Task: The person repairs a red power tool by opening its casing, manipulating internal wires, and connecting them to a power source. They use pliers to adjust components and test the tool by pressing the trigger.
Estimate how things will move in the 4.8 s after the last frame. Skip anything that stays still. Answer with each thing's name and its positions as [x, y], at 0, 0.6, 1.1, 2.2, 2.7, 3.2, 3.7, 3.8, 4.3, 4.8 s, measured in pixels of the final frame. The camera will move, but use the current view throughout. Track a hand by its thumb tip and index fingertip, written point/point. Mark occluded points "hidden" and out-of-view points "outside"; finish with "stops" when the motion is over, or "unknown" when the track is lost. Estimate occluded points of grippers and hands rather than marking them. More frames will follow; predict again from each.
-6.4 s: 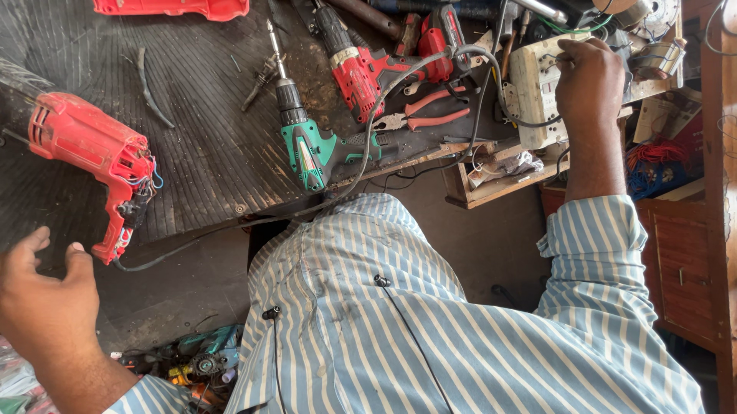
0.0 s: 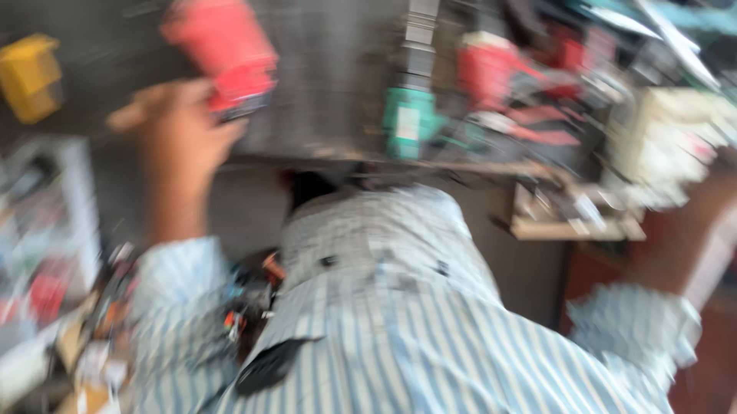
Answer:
red corded hammer drill: [221, 40] [220, 36] [218, 36] [242, 73] [240, 59] [238, 58] [237, 56] [236, 54] [231, 44] [214, 30]
grey power cord: hidden [443, 143] [441, 145] hidden [496, 102] [494, 106] [493, 108] [493, 107] [483, 112] [300, 169]
left hand: [239, 122]/[212, 89] [234, 130]/[211, 102] [230, 130]/[208, 103] [258, 122]/[206, 84] [237, 118]/[208, 93] [240, 118]/[216, 93] [235, 111]/[208, 87] [234, 109]/[208, 84] [237, 110]/[193, 73] [188, 96]/[177, 82]
right hand: [696, 178]/[696, 160] [678, 205]/[677, 191] [669, 210]/[676, 194] unknown

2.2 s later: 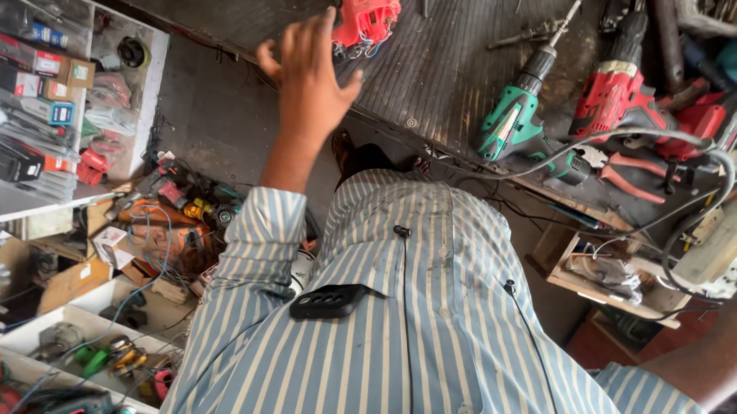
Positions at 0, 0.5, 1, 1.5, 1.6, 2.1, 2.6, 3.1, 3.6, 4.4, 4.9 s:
red corded hammer drill: [368, 16] [368, 3] [365, 2] [365, 0] outside outside outside outside outside outside [393, 25]
grey power cord: hidden [588, 141] [585, 144] [584, 145] [583, 144] [576, 144] [368, 136] hidden hidden hidden hidden
left hand: [360, 71]/[333, 14] [339, 62]/[325, 26] [341, 63]/[331, 30] [340, 54]/[327, 21] [340, 52]/[328, 18] [344, 54]/[321, 1] [308, 22]/[304, 5] [300, 75]/[293, 35] [303, 33]/[314, 31] [390, 73]/[409, 65] [457, 164]/[506, 92]

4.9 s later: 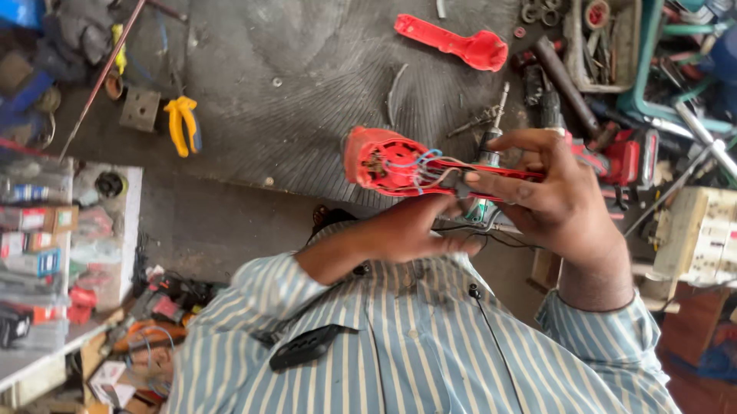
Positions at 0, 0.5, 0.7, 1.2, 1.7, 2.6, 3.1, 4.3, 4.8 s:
red corded hammer drill: [391, 163] [396, 146] [378, 127] [370, 133] [390, 135] [394, 119] [384, 133] [402, 168] [365, 162]
grey power cord: hidden [457, 213] [443, 204] [442, 180] [472, 150] [493, 129] [496, 140] hidden hidden
left hand: [469, 252]/[486, 188] [395, 185]/[376, 157] [362, 155]/[343, 144] [335, 147]/[324, 138] [359, 175]/[344, 163] [382, 148]/[367, 136] [388, 145]/[383, 105] [381, 211]/[390, 145] [362, 109]/[378, 85]
right hand: [491, 195]/[476, 177] [490, 160]/[474, 149] [474, 139]/[465, 134] [342, 188]/[402, 116] [382, 164]/[406, 108] [414, 137]/[403, 98] [406, 153]/[388, 111] [457, 141]/[406, 133] [389, 141]/[371, 118]

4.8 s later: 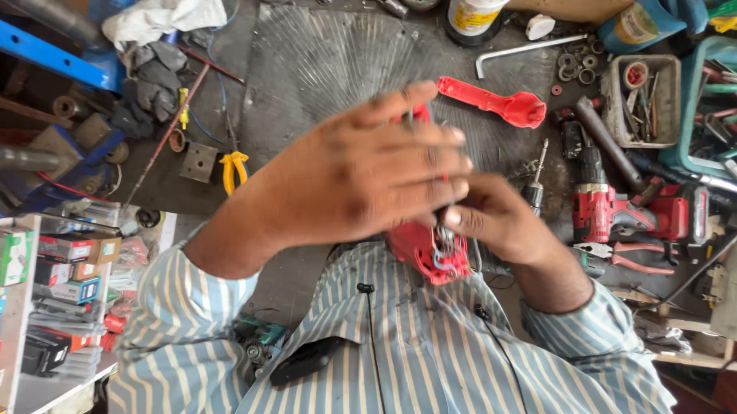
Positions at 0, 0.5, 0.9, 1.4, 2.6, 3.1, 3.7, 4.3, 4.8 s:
red corded hammer drill: [428, 241] [430, 206] [395, 176] [379, 203] [392, 220] [400, 214] [396, 218] [369, 207] [342, 215]
grey power cord: hidden hidden hidden [270, 141] [283, 149] [290, 146] [299, 153] [282, 143] [272, 147]
left hand: [434, 200]/[453, 183] [412, 202]/[410, 170] [390, 180]/[363, 130] [364, 212]/[367, 206] [385, 235]/[375, 220] [394, 235]/[385, 222] [393, 245]/[383, 232] [356, 236]/[354, 228] [319, 244]/[317, 232]
right hand: [449, 218]/[426, 190] [428, 216]/[451, 182] [408, 183]/[431, 163] [391, 229]/[415, 201] [397, 243]/[410, 231] [404, 235]/[414, 230] [396, 255]/[402, 240] [379, 240]/[405, 230] [353, 252]/[361, 243]

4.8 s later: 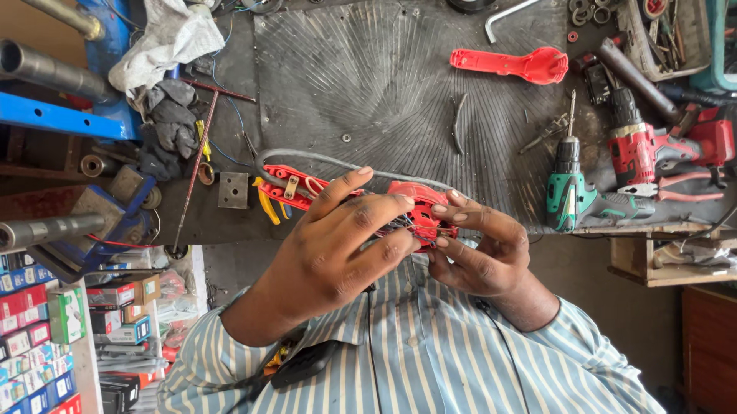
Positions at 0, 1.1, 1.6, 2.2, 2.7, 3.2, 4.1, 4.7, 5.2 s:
red corded hammer drill: [417, 213] [409, 216] [404, 222] [428, 235] [440, 206] [465, 196] [475, 207] [476, 194] [483, 192]
grey power cord: [334, 161] [390, 179] [387, 175] [353, 176] [408, 169] [424, 169] [361, 185] [354, 172] [357, 170]
left hand: [408, 246]/[405, 235] [401, 251]/[423, 214] [404, 245]/[428, 192] [417, 254]/[442, 215] [449, 251]/[438, 243] [479, 236]/[478, 224] [489, 234]/[483, 223] [493, 226]/[511, 201] [492, 220]/[508, 195]
right hand: [427, 245]/[439, 235] [409, 272]/[419, 258] [411, 261]/[416, 250] [426, 263]/[456, 255] [439, 264]/[456, 249] [463, 251]/[484, 227] [475, 242]/[492, 207] [473, 233]/[491, 199] [480, 231]/[493, 190]

